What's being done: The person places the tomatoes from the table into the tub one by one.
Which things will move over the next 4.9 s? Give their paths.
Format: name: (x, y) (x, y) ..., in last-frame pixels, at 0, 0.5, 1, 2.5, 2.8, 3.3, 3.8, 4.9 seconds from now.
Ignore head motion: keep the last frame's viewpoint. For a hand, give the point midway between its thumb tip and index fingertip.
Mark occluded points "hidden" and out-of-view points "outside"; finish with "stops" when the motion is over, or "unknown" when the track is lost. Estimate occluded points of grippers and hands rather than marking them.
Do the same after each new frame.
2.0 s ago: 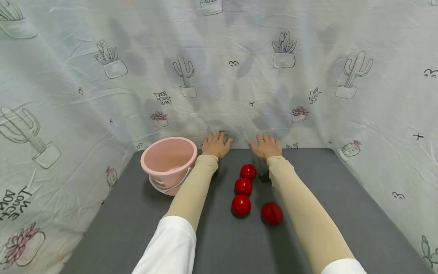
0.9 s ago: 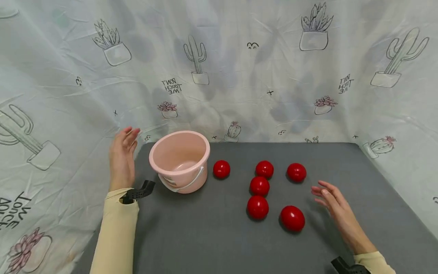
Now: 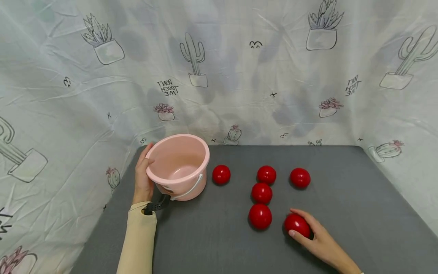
red tomato: (297, 227) (302, 205) (298, 168) (240, 122) (220, 123) (193, 124) (171, 127) (169, 154)
right hand: (289, 222) (300, 196) (299, 157) (235, 110) (214, 112) (185, 113) (161, 119) (156, 160)

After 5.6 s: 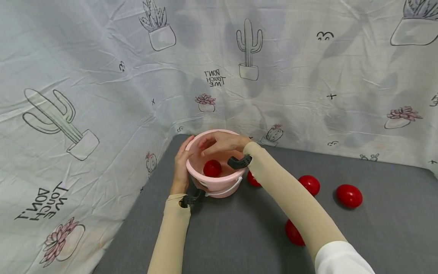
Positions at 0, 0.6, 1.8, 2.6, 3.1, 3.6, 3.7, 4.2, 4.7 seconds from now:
red tomato: (348, 196) (348, 196) (348, 196) (354, 194) (349, 191) (348, 190) (348, 190) (357, 190) (364, 158)
right hand: (197, 152) (223, 125) (372, 178) (349, 182) (343, 184) (340, 185) (340, 185) (349, 181) (355, 148)

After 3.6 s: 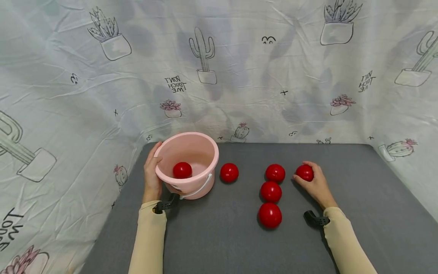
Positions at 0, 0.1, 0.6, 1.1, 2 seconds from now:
red tomato: (305, 174) (304, 173) (311, 172) (311, 144) (280, 88)
right hand: (299, 169) (299, 170) (305, 165) (305, 136) (276, 79)

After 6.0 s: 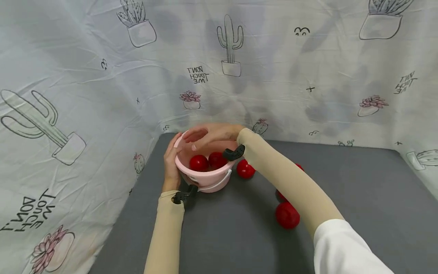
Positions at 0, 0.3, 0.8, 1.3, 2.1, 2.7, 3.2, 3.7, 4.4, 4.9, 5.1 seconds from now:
red tomato: (287, 215) (287, 215) (287, 215) (287, 215) (289, 212) (289, 212) (289, 211) (289, 212) (291, 207) (292, 171) (291, 148)
right hand: (186, 144) (205, 130) (276, 146) (301, 192) (288, 207) (283, 211) (282, 210) (281, 211) (283, 206) (283, 170) (281, 146)

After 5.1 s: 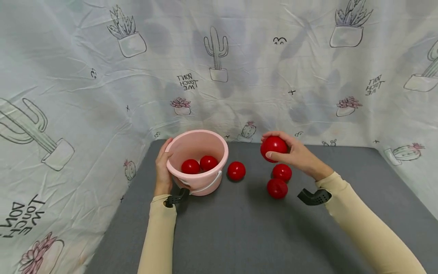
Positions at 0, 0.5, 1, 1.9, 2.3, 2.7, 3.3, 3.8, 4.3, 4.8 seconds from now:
red tomato: (274, 148) (247, 112) (210, 113) (193, 128) (193, 133) (191, 139) (198, 170) (198, 170) hidden hidden
right hand: (263, 146) (236, 106) (199, 110) (184, 124) (182, 132) (180, 141) (179, 151) (177, 140) (205, 125) (273, 151)

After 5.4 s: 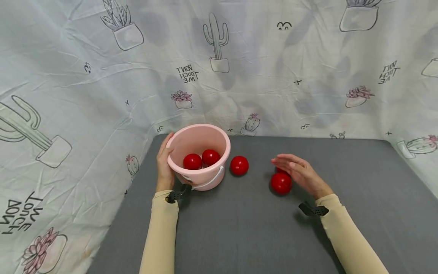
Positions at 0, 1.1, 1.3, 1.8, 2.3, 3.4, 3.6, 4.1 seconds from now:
red tomato: (281, 183) (281, 183) (280, 182) (278, 182) (277, 182) (288, 157) (295, 143) (297, 115)
right hand: (281, 161) (274, 172) (272, 175) (266, 182) (267, 180) (283, 151) (289, 138) (289, 108)

